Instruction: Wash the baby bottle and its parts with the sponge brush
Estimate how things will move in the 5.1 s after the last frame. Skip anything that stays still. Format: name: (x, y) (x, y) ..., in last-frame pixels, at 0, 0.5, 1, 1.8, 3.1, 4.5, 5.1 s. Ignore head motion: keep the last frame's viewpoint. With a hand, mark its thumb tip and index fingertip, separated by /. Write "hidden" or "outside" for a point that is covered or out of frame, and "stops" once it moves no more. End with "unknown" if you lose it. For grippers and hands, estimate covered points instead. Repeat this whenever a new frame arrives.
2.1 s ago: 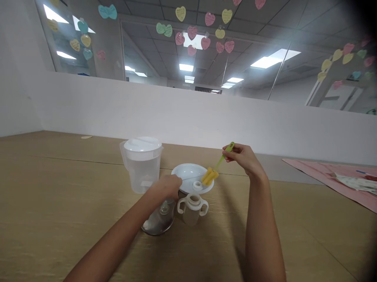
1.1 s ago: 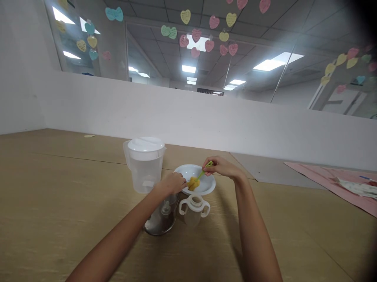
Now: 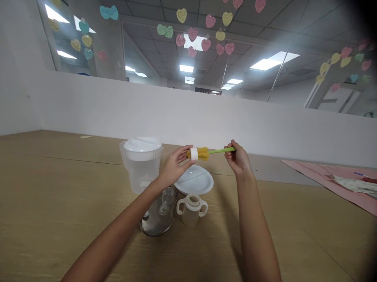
yellow sponge brush with green handle: (211, 152) (209, 153) (209, 153) (219, 148) (220, 149) (220, 158) (223, 158)
white bottle screw ring: (194, 154) (195, 154) (193, 155) (194, 158) (196, 159) hidden (163, 209)
right hand: (231, 138)/(231, 147) (226, 140)/(228, 147) (229, 139)/(230, 147) (240, 137)/(237, 145) (241, 137)/(240, 146) (237, 141)/(237, 148) (240, 141)/(239, 148)

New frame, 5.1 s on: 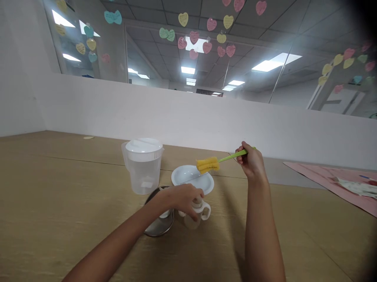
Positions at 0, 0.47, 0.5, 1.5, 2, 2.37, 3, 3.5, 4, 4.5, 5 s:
yellow sponge brush with green handle: (224, 159) (219, 154) (219, 154) (201, 157) (208, 155) (205, 157) (198, 158) (201, 156) (199, 155) (198, 158) (201, 156)
baby bottle with white handles: (194, 212) (191, 168) (191, 167) (181, 165) (183, 164) (182, 166) (183, 166) (181, 164) stops
left hand: (199, 220)/(204, 199) (202, 175)/(197, 158) (201, 175)/(195, 157) (193, 173)/(190, 156) (194, 172)/(190, 156) (194, 172)/(191, 156) (195, 173)/(191, 156) (193, 172)/(191, 155) stops
right hand: (242, 142)/(241, 150) (242, 138)/(240, 147) (242, 138)/(240, 147) (209, 143)/(205, 153) (222, 137)/(218, 148) (221, 137)/(215, 149) (205, 143)/(202, 154) (212, 141)/(208, 152) (208, 142)/(203, 151) (207, 142)/(202, 152) (213, 139)/(208, 150)

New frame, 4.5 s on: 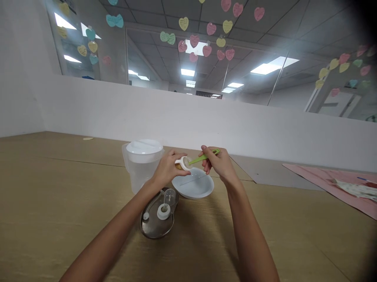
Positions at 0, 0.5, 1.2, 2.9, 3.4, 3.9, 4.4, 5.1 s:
yellow sponge brush with green handle: (197, 160) (200, 157) (230, 154) (215, 192) stops
baby bottle with white handles: (179, 165) (180, 166) (174, 170) (199, 216) stops
thin wire cleaning brush: (194, 180) (194, 180) (194, 180) (194, 180) (194, 180) (195, 180) (191, 172) hidden
left hand: (191, 173)/(188, 155) (191, 173)/(189, 156) (179, 174)/(186, 167) (208, 225)/(209, 201) unknown
right hand: (206, 144)/(201, 154) (211, 141)/(207, 152) (248, 141)/(241, 149) (217, 182)/(218, 185) (210, 175)/(207, 175) (212, 173)/(209, 170) (193, 165)/(192, 167) (232, 145)/(215, 162)

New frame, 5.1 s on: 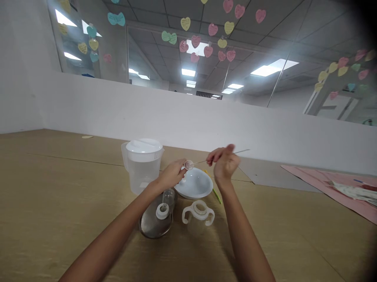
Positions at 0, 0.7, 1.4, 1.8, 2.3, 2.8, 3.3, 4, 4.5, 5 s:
thin wire cleaning brush: (219, 157) (202, 162) (197, 162) (199, 161) (202, 159) (205, 157) hidden (221, 153) (196, 178) (189, 185)
clear silicone bottle nipple: (188, 165) (189, 165) (191, 166) (194, 160) (191, 158) (197, 160) (197, 160) (192, 162) stops
left hand: (186, 169)/(188, 170) (189, 167)/(190, 171) (191, 169)/(194, 171) (194, 166)/(198, 168) (193, 162)/(194, 165) (195, 164)/(198, 170) (194, 163)/(196, 170) (189, 164)/(192, 167) (189, 164)/(192, 167) (191, 168)/(191, 166)
right hand: (233, 145)/(216, 162) (204, 150)/(198, 166) (208, 146)/(202, 159) (198, 150)/(193, 159) (193, 152)/(185, 153) (205, 149)/(200, 156) (219, 146)/(209, 154) (234, 141)/(227, 145) (208, 166)/(208, 162) (190, 168)/(189, 164)

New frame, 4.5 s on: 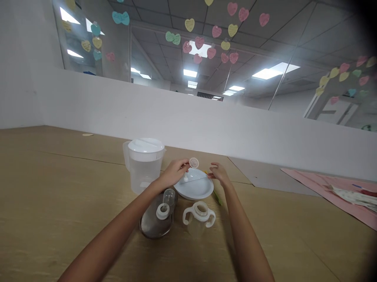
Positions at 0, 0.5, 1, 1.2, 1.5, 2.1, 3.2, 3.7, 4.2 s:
white bottle screw ring: (163, 211) (163, 211) (163, 211) (163, 211) (163, 210) hidden (188, 168) (194, 160) (190, 161)
thin wire cleaning brush: (197, 179) (194, 186) stops
clear silicone bottle nipple: (193, 163) (192, 165) (201, 182) (197, 184) (190, 186) (203, 173) (195, 171) (194, 161) (190, 161)
left hand: (191, 164)/(194, 167) (193, 169)/(192, 167) (172, 199)/(169, 197) (170, 204)/(168, 200) (170, 206)/(168, 202) unknown
right hand: (209, 167)/(209, 163) (192, 169)/(191, 165) (202, 187)/(200, 185) (201, 192)/(198, 189) (189, 186)/(187, 188) (206, 176)/(204, 180) (196, 180)/(191, 167) (195, 159)/(194, 159) (192, 156)/(189, 156)

